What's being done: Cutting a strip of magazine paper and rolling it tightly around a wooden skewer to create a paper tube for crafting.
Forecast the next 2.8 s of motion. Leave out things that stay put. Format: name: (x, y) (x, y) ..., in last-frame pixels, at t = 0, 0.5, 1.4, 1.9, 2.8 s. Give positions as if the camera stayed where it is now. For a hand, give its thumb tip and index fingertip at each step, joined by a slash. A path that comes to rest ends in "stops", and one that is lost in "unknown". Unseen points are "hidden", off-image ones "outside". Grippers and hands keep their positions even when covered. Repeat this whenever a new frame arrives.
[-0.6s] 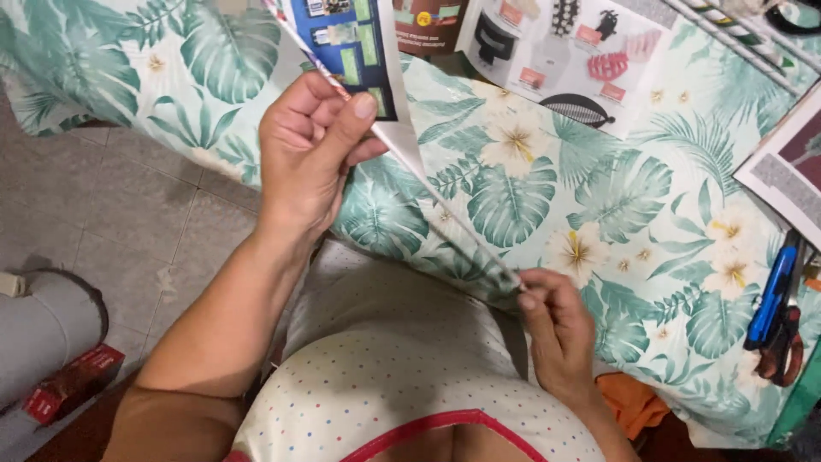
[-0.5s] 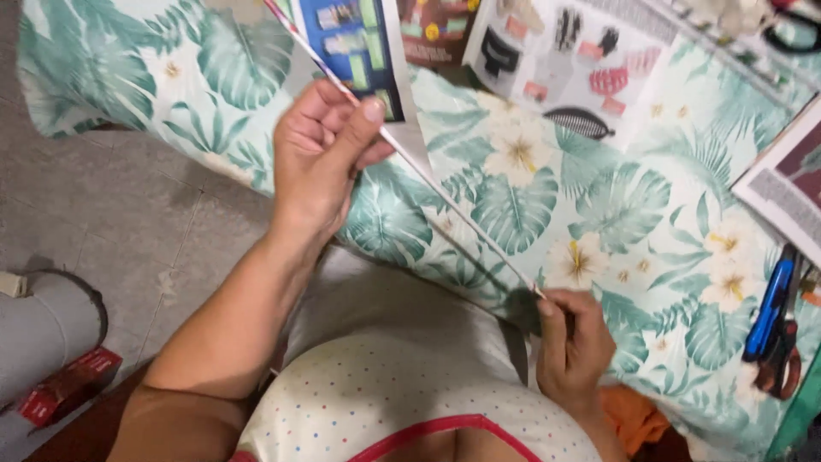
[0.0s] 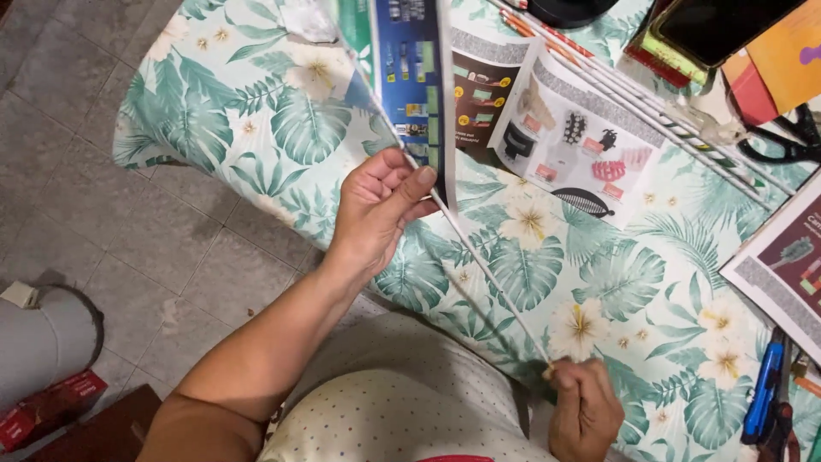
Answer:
left hand: (430, 178)/(417, 169) (439, 179)/(428, 176) (434, 166)/(422, 168) (419, 149)/(412, 139) (423, 160)/(420, 151)
right hand: (567, 368)/(550, 374) (561, 374)/(566, 366) (576, 388)/(583, 380) (564, 402)/(547, 400) (607, 406)/(590, 416)

